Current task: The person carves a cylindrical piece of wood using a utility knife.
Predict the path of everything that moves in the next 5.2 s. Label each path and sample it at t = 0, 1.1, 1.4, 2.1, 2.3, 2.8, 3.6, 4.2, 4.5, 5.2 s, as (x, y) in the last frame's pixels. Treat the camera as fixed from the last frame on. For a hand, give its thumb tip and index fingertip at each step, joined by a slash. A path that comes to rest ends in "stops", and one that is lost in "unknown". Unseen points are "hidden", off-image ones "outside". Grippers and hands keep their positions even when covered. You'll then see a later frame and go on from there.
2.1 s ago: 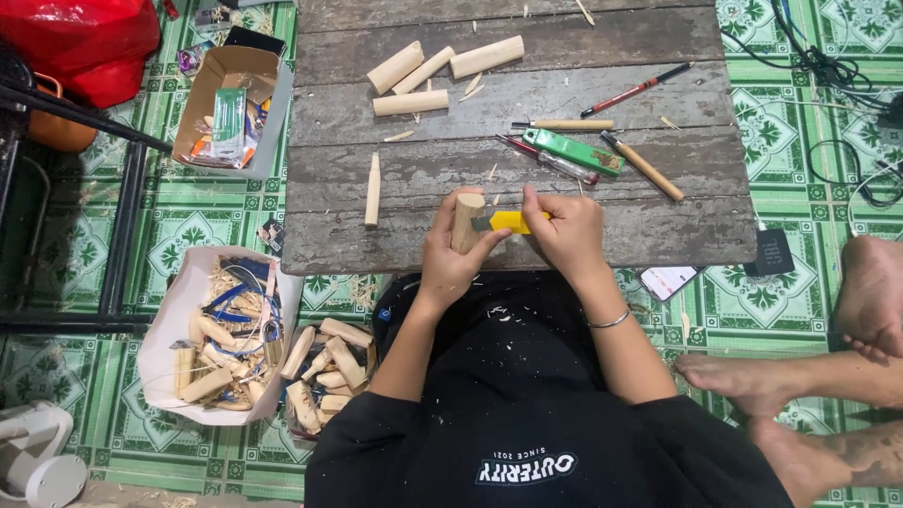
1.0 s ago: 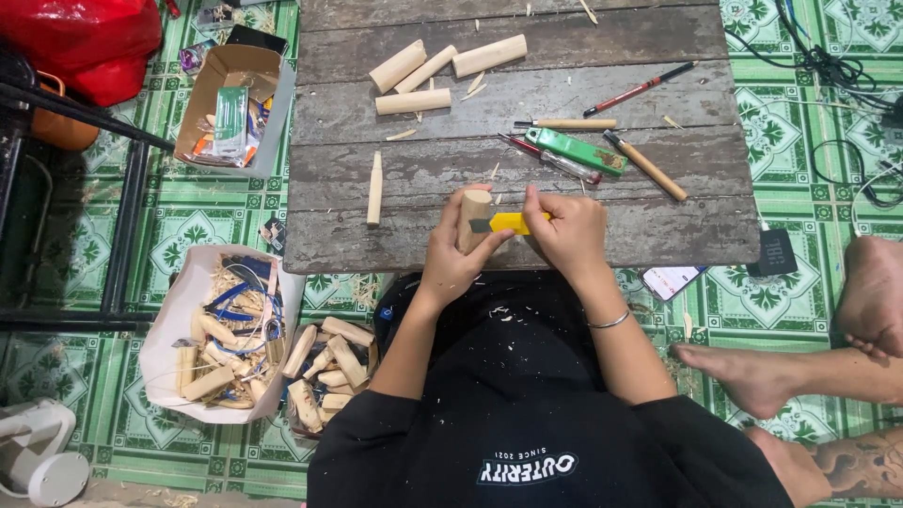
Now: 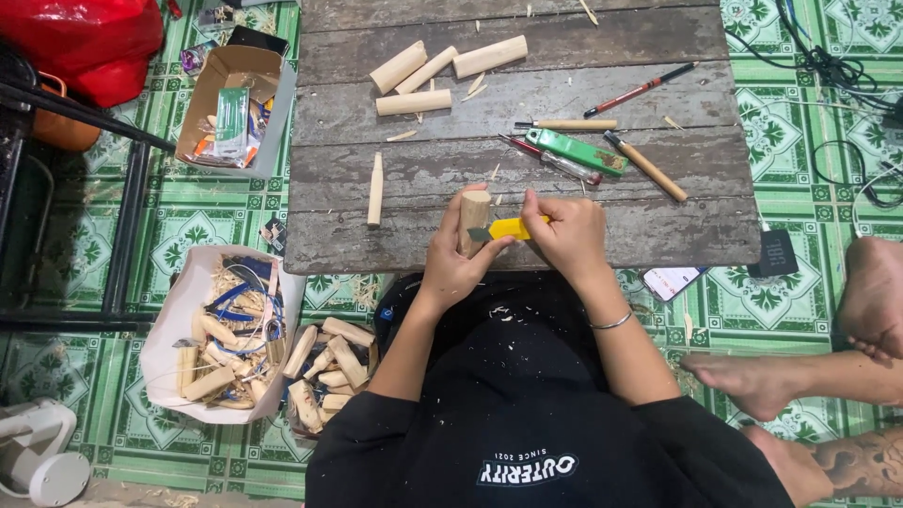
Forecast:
yellow utility knife: (523, 227) (529, 222) (530, 225) (538, 211) (532, 221) (522, 227) (533, 216) (529, 224) stops
left hand: (509, 239)/(480, 183) (513, 234)/(483, 183) (514, 239)/(488, 188) (510, 222)/(476, 183) (513, 235)/(461, 167) (508, 238)/(471, 163) (510, 226)/(476, 182) (512, 234)/(479, 184) (514, 228)/(478, 198) (516, 233)/(485, 193)
right hand: (523, 195)/(541, 233) (529, 190)/(543, 229) (531, 192)/(545, 231) (546, 182)/(551, 227) (532, 189)/(544, 225) (526, 196)/(541, 233) (547, 184)/(553, 229) (535, 192)/(544, 230) stops

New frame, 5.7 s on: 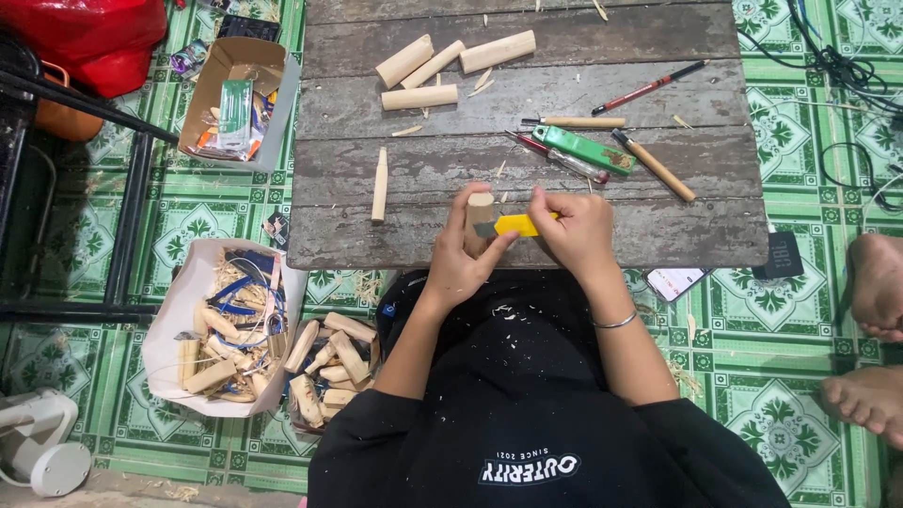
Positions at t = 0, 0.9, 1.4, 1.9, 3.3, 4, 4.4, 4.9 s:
left hand: (516, 236)/(489, 188) (518, 235)/(492, 192) (520, 229)/(486, 175) (513, 224)/(491, 196) (524, 226)/(483, 168) (520, 227)/(482, 166) (521, 226)/(481, 165) (521, 227)/(493, 181)
right hand: (534, 192)/(547, 229) (536, 188)/(549, 227) (532, 186)/(547, 224) (549, 177)/(554, 225) (543, 188)/(544, 212) (548, 185)/(550, 219) (548, 185)/(552, 219) (539, 196)/(541, 220)

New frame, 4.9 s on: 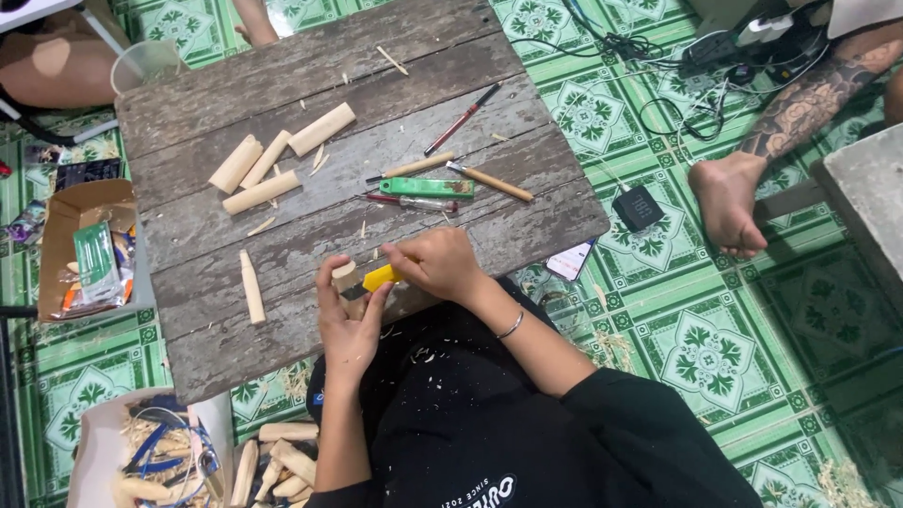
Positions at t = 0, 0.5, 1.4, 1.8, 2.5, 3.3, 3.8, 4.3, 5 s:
left hand: (387, 285)/(343, 255) (392, 281)/(343, 257) (391, 285)/(343, 259) (393, 283)/(358, 264) (395, 304)/(366, 269) (388, 286)/(351, 263) (386, 299)/(329, 257) (387, 287)/(344, 259) (388, 289)/(341, 256)
right hand: (387, 253)/(405, 270) (388, 250)/(407, 269) (395, 246)/(421, 273) (398, 242)/(424, 272) (392, 253)/(426, 277) (408, 239)/(433, 272) (391, 253)/(424, 279) (409, 235)/(432, 272) (405, 241)/(430, 273)

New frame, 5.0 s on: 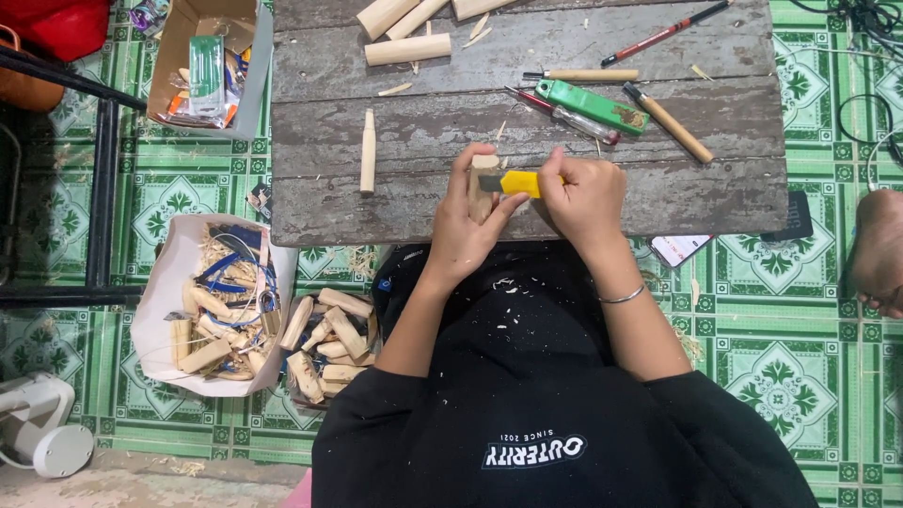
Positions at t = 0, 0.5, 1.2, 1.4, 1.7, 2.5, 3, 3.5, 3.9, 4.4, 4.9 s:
yellow utility knife: (536, 185) (535, 190) (550, 169) (553, 169) (534, 182) (540, 183) (540, 183) (536, 190) (551, 175) (536, 188) (541, 186)
right hand: (553, 154)/(562, 199) (544, 157)/(559, 198) (569, 135)/(570, 189) (571, 134)/(569, 192) (539, 149)/(553, 194) (560, 148)/(564, 196) (551, 145)/(559, 197) (556, 152)/(564, 199) (568, 141)/(568, 194) (537, 154)/(559, 196) (553, 150)/(559, 194)

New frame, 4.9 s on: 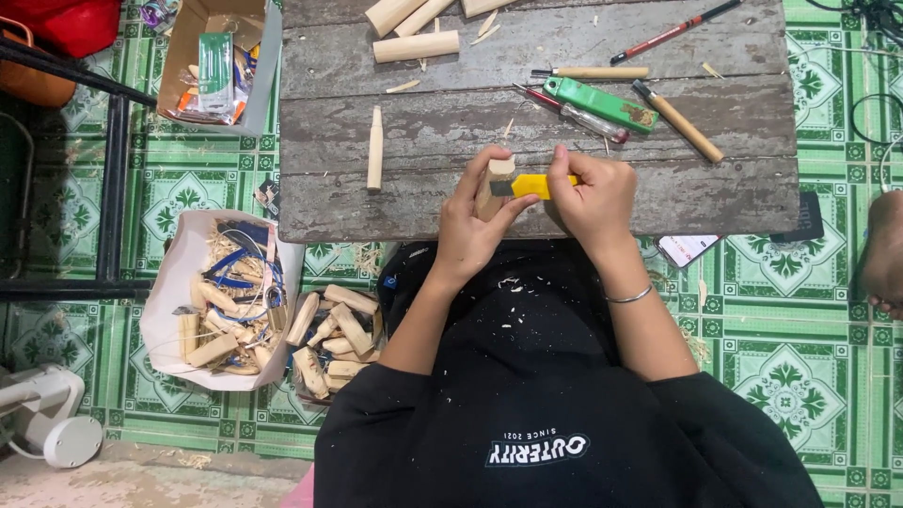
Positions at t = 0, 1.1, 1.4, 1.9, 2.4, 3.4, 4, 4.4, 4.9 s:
yellow utility knife: (547, 185) (545, 186) (545, 184) (555, 163) (548, 179) stops
left hand: (537, 201)/(506, 148) (535, 202)/(501, 150) (535, 199)/(498, 153) (529, 190)/(469, 142) (527, 195)/(504, 151) (525, 204)/(499, 153) (525, 206)/(501, 157) (529, 201)/(509, 161) (529, 202)/(508, 161)
right hand: (561, 150)/(566, 194) (554, 151)/(566, 195) (561, 148)/(568, 195) (570, 135)/(566, 180) (794, 253)/(752, 229) (723, 237)/(721, 248) (732, 241)/(719, 251) (782, 262)/(760, 253) outside

